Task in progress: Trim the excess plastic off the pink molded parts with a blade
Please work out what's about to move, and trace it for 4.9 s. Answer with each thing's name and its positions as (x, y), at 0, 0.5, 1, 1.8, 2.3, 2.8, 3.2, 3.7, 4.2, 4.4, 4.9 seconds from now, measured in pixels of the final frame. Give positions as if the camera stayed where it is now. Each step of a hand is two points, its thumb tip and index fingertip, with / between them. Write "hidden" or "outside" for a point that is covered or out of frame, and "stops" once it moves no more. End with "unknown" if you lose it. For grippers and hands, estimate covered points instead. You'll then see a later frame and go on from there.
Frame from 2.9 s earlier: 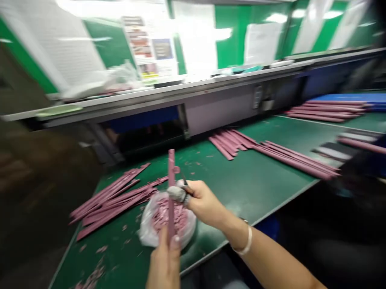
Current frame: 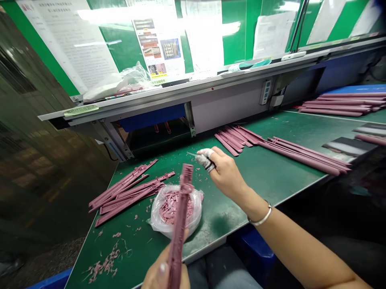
long pink molded plastic part: hidden hidden (165, 232) (164, 229) (157, 196) (133, 220) (128, 226) (164, 279) (166, 267) (160, 259) (143, 241)
small trimming knife: (202, 159) (195, 179) (194, 169) (185, 205) (188, 232) (198, 222) (200, 215) (194, 215) (192, 213) (183, 237) (191, 276)
right hand: (204, 163)/(195, 156) (202, 180)/(186, 170) (206, 175)/(192, 173) (178, 209)/(177, 209) (167, 253)/(183, 244) (206, 228)/(201, 234) (199, 226)/(197, 235) (195, 217)/(193, 223) (182, 220)/(182, 223) (175, 259)/(174, 260) outside

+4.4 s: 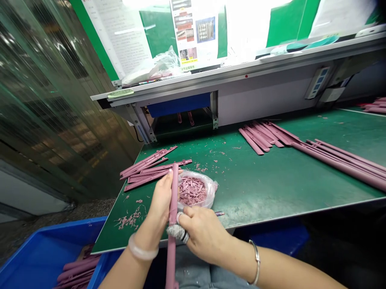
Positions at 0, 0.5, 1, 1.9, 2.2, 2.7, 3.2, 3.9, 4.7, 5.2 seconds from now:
long pink molded plastic part: (173, 225) (158, 210) (145, 190) (161, 193) (154, 192) (153, 192) (144, 225) (161, 219) (187, 218) (195, 172)
small trimming knife: (193, 214) (196, 247) (200, 222) (190, 226) (190, 232) (196, 234) (212, 202) (210, 207) (214, 200) (216, 212)
left hand: (175, 169)/(181, 176) (147, 163)/(150, 174) (148, 183)/(154, 193) (165, 183)/(168, 192) (156, 184)/(164, 191) (159, 192)/(164, 186) (180, 213)/(187, 192) (179, 211)/(179, 198) (193, 238)/(200, 227) (164, 160)/(167, 157)
right hand: (184, 230)/(183, 230) (197, 259)/(184, 260) (208, 226)/(196, 227) (209, 226)/(191, 221) (204, 237)/(189, 234) (183, 240)/(195, 243) (209, 203)/(208, 214) (206, 211)/(201, 219) (208, 198)/(199, 197) (208, 215)/(202, 195)

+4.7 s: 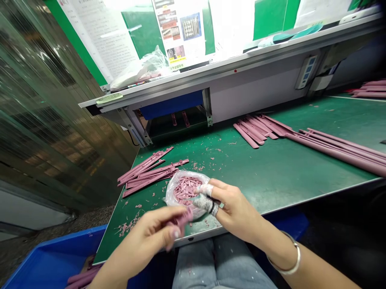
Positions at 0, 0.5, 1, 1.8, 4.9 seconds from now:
long pink molded plastic part: (175, 223) (181, 184) (248, 139) (250, 146) (250, 146)
long pink molded plastic part: (148, 184) (148, 184) (150, 181) (95, 160) hidden
small trimming knife: (211, 199) (215, 211) (257, 146) (199, 199) (221, 198)
left hand: (190, 240)/(198, 228) (158, 163)/(161, 159) (145, 185)/(149, 182) (123, 180)/(132, 160) unknown
right hand: (205, 198)/(196, 197) (207, 214)/(200, 194) (254, 141)/(257, 139) (200, 208)/(192, 210) (221, 207)/(214, 205)

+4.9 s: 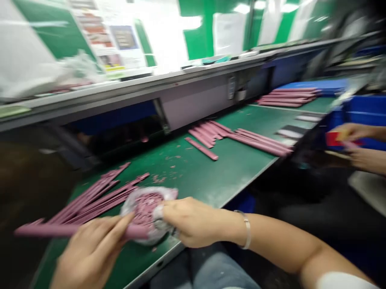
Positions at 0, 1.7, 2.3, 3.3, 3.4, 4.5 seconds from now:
long pink molded plastic part: hidden hidden (102, 247) (116, 278) (115, 280) outside
small trimming knife: (169, 218) (156, 236) (151, 280) (160, 227) (159, 226) (159, 244)
right hand: (169, 230)/(161, 230) (147, 258)/(140, 263) outside (164, 241)/(152, 253) (163, 239)/(151, 251) (168, 250)/(145, 262)

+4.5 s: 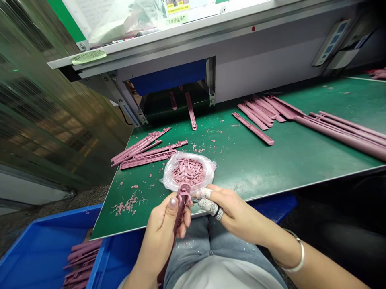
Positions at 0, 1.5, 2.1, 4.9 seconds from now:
long pink molded plastic part: (175, 229) (177, 237) (176, 234) hidden
small trimming knife: (206, 199) (209, 196) (207, 196) (239, 148)
right hand: (214, 207)/(194, 207) (220, 198)/(194, 195) (223, 198)/(201, 182) (239, 151)/(242, 144)

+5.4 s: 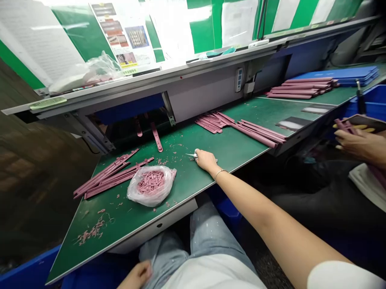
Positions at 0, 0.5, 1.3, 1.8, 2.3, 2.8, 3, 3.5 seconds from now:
small trimming knife: (194, 156) (194, 156) (191, 162) (164, 177) (180, 174) (190, 173) (189, 170) (168, 171)
left hand: (159, 268)/(147, 280) (195, 228)/(193, 231) unknown
right hand: (195, 160)/(197, 155) (195, 159)/(197, 155) (190, 161)/(189, 156) (167, 178)/(156, 169) unknown

